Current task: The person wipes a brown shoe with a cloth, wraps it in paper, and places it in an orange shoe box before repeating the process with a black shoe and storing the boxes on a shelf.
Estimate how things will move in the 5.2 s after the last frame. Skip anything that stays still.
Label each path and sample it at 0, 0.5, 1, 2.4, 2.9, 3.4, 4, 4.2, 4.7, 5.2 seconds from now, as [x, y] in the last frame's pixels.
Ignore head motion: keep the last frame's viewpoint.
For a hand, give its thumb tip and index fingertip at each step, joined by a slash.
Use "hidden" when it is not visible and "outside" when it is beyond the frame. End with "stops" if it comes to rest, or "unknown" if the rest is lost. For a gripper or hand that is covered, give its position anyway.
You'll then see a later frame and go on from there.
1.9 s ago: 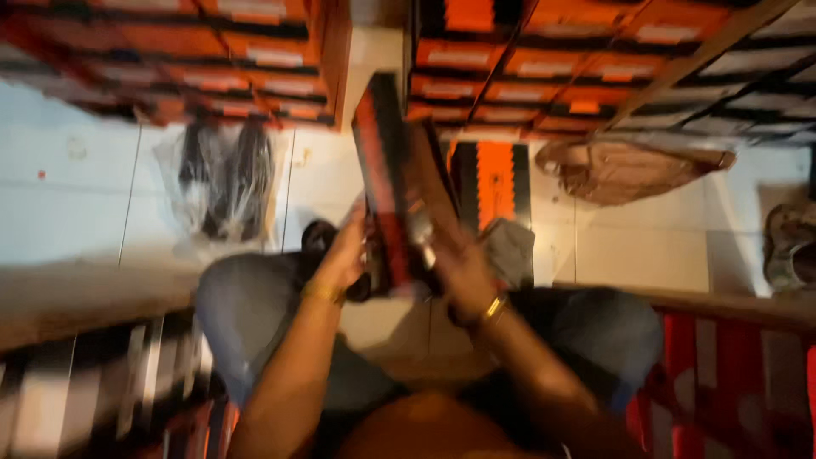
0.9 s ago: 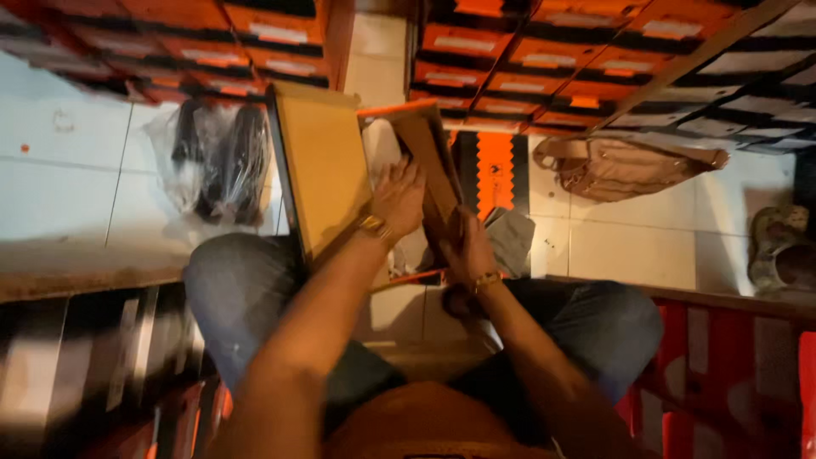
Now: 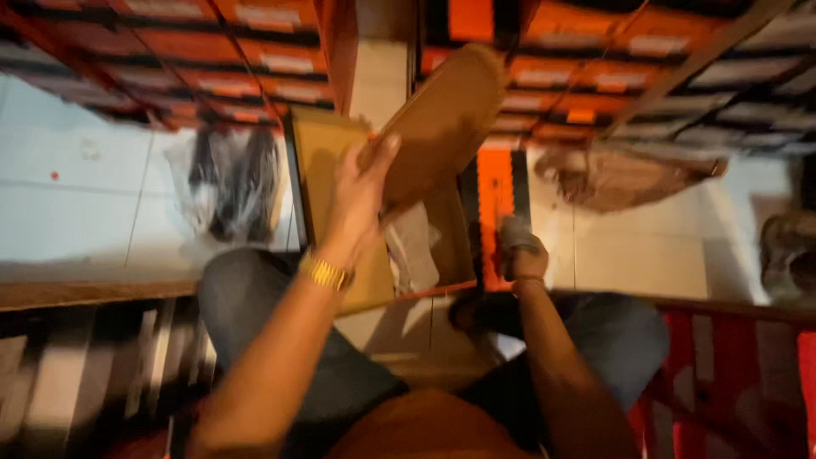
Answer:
brown loafer: [433, 130] [434, 164] [432, 155] [435, 173] [446, 185] [461, 215] [432, 267] [425, 265] [412, 188] [390, 184]
gray cloth: [516, 240] [461, 225] [435, 253] [534, 266] [460, 326] [497, 330] [512, 243] [537, 217] [460, 256] [397, 251]
left hand: [398, 139]/[387, 153] [427, 165]/[425, 160] [433, 149]/[411, 151] [465, 223]/[468, 195] [446, 221]/[440, 176] [417, 272]/[432, 228] [381, 318]/[391, 278] [364, 338]/[379, 294] [344, 263]/[358, 242] [329, 254]/[363, 223]
right hand: [515, 238]/[508, 237] [503, 226]/[529, 179] [447, 259]/[451, 217] [526, 288]/[530, 214] [467, 362]/[484, 305] [501, 343]/[489, 294] [526, 228]/[504, 202] [556, 227]/[525, 182] [468, 260]/[454, 230] [480, 258]/[447, 229]

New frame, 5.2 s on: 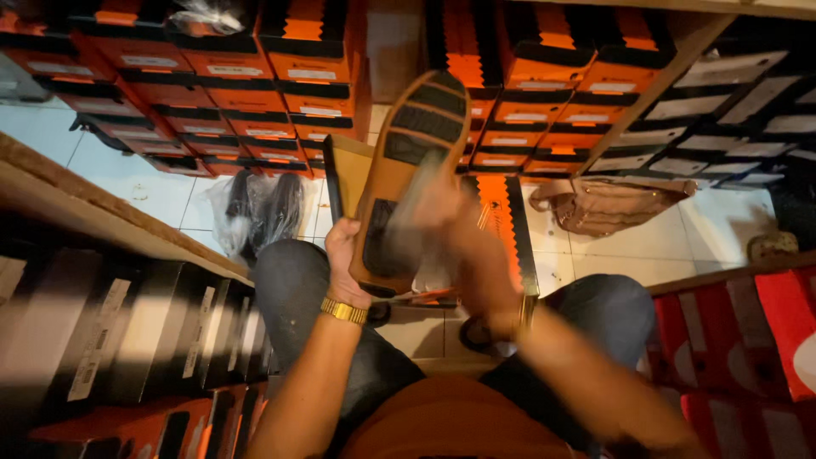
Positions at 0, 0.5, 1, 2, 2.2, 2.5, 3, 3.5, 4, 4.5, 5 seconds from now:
brown loafer: [408, 181] [431, 221] [473, 196] [498, 185] stops
brown loafer: hidden hidden hidden hidden hidden hidden hidden [404, 204] [401, 202] [422, 215] [478, 260]
gray cloth: [418, 217] [491, 137] [563, 225] [560, 241] [512, 272] [518, 261] [518, 261] hidden hidden hidden hidden
white paper shoe sleeve: [408, 191] [408, 191] [408, 191] [418, 215] [413, 215] [417, 215] [431, 218] [399, 191] [408, 199] [429, 212] [443, 242]
left hand: [360, 236]/[386, 213] [376, 266]/[400, 231] [475, 238]/[481, 226] [445, 273]/[446, 263] [455, 279]/[446, 249] [450, 245]/[423, 240] [413, 220]/[393, 222] [378, 187]/[393, 186] [350, 180]/[376, 180] [382, 186]/[405, 193] [368, 166]/[365, 168]
right hand: [483, 229]/[456, 208] [487, 158]/[486, 129] [562, 229]/[569, 222] [560, 247]/[570, 233] [503, 294]/[504, 281] [473, 275]/[472, 256] [438, 272]/[453, 252] [468, 252]/[475, 238] [517, 254]/[512, 261] [503, 282]/[498, 269] [521, 312]/[521, 294]

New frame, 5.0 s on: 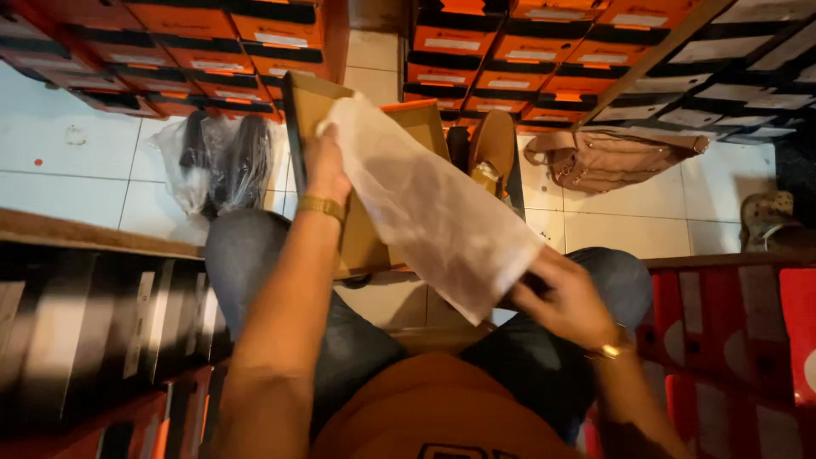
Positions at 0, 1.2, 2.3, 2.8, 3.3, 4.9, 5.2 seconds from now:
brown loafer: [465, 236] [393, 139] [418, 150] [465, 143] [489, 131] [438, 158] [438, 168]
gray cloth: hidden hidden [456, 202] [489, 219] [560, 164] [482, 220] [512, 111]
white paper shoe sleeve: [427, 207] [462, 158] [506, 242] stops
left hand: [335, 113]/[334, 116] [386, 203]/[391, 209] [388, 230]/[393, 243] [444, 190]/[433, 155] [476, 104]/[513, 92] [489, 82]/[479, 72] [438, 51]/[441, 26]
right hand: [511, 297]/[512, 276] [484, 221]/[518, 197] [501, 210]/[499, 206] [492, 228]/[498, 190] [548, 201]/[570, 167] [493, 231]/[489, 174] [498, 155]/[505, 85]

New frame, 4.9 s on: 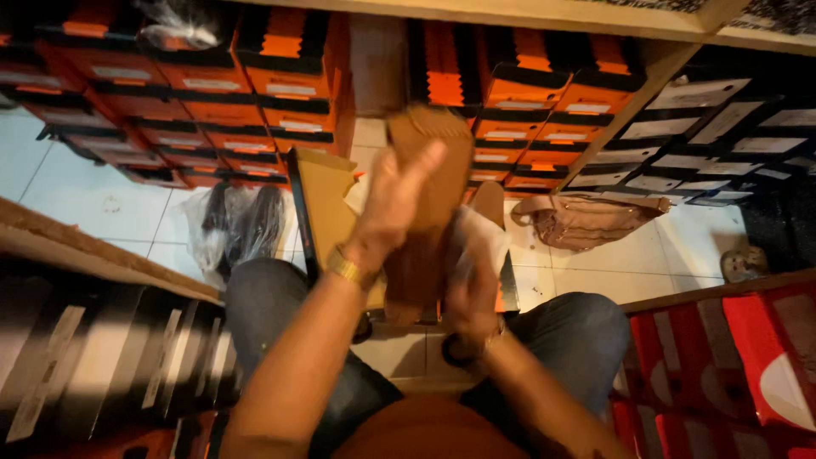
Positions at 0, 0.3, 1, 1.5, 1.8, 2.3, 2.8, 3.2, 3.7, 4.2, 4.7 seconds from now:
brown loafer: [425, 210] [425, 218] [391, 179] [432, 214] [410, 168] [427, 169] [387, 205] [416, 228] [408, 226] [383, 179] [418, 234]
gray cloth: [459, 255] [469, 171] [437, 277] [508, 191] [438, 272] [527, 271] [449, 190] [474, 189] [497, 184] [519, 184] [527, 207]
left hand: [457, 156]/[453, 150] [421, 136]/[424, 121] [371, 114]/[399, 104] [446, 149]/[465, 145] [401, 88]/[417, 80] [473, 259]/[470, 208] [455, 255]/[457, 238] [453, 296]/[457, 277] [445, 266]/[467, 245] [429, 227]/[411, 197] [403, 227]/[411, 222]
right hand: [470, 267]/[466, 224] [468, 206]/[469, 157] [448, 299]/[438, 261] [516, 204]/[525, 164] [458, 284]/[448, 250] [529, 211]/[510, 224] [452, 225]/[436, 186] [490, 208]/[478, 172] [499, 200]/[479, 177] [534, 191]/[527, 168] [554, 214]/[556, 200]

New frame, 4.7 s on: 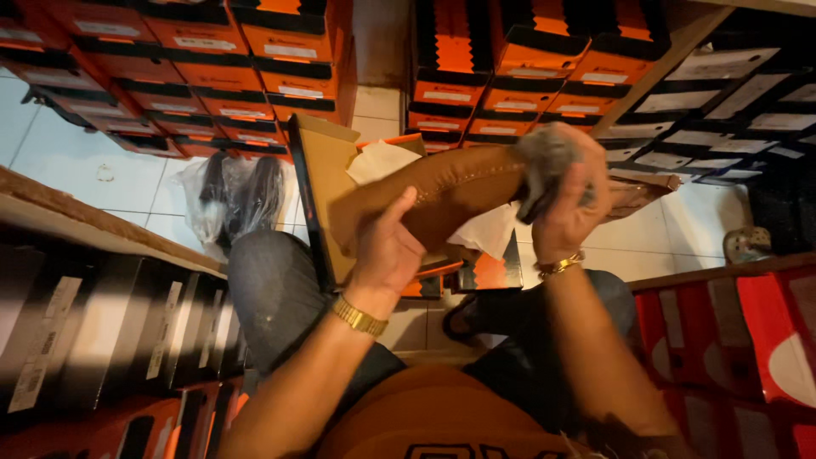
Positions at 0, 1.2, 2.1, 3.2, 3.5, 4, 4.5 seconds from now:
brown loafer: [427, 194] [520, 125] [614, 195] [516, 292] [509, 281] [495, 275] [489, 250]
gray cloth: [546, 166] [511, 258] hidden hidden hidden hidden hidden
white paper shoe sleeve: [440, 198] [440, 198] [440, 172] [439, 174] [447, 178] [472, 194] [494, 194]
left hand: [412, 186]/[419, 182] [450, 157]/[472, 162] [510, 216]/[514, 190] [485, 224]/[493, 220] [471, 241]/[484, 223] [491, 268]/[498, 258] [491, 278]/[496, 273]
right hand: [575, 173]/[577, 159] [448, 285]/[501, 230] [560, 257]/[591, 251] [571, 318]/[541, 305] [552, 308]/[527, 286] [530, 290]/[509, 296] [511, 268]/[507, 272]

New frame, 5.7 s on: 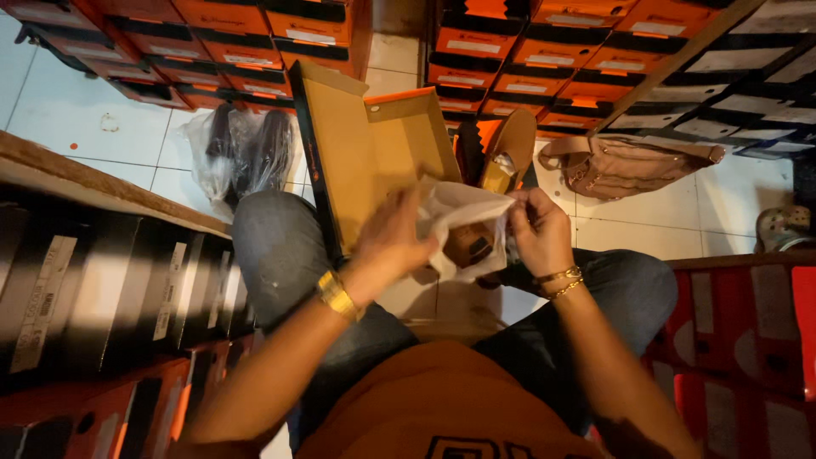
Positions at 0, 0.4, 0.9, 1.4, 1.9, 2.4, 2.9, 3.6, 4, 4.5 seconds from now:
orange and black shoe box with hinged lid: [376, 159] [376, 159] [376, 159] [376, 159] [376, 159] [376, 159] [376, 159] [389, 175] [386, 172] [394, 176]
brown loafer: [465, 240] [452, 231] [457, 235] [455, 237] [453, 231] [496, 227] [463, 208] [416, 178] [411, 174] [411, 171]
white paper shoe sleeve: [462, 227] [452, 229] [453, 232] [452, 234] [449, 222] [493, 223] [458, 203] [415, 172] stops
left hand: [435, 237]/[432, 203] [439, 283]/[437, 276] [426, 280]/[427, 269] [443, 306]/[423, 246] [440, 260]/[451, 254] [470, 190]/[474, 185] [483, 245]/[494, 231] [339, 170]/[304, 128] [343, 172]/[310, 130] [362, 175]/[322, 140]
right hand: [521, 214]/[511, 208] [527, 265]/[524, 253] [517, 287]/[512, 277] [512, 298]/[525, 265] [491, 296]/[492, 277] [479, 283]/[525, 198] [484, 246]/[480, 213] [425, 259]/[412, 244] [406, 264]/[396, 244] [410, 256]/[413, 256]

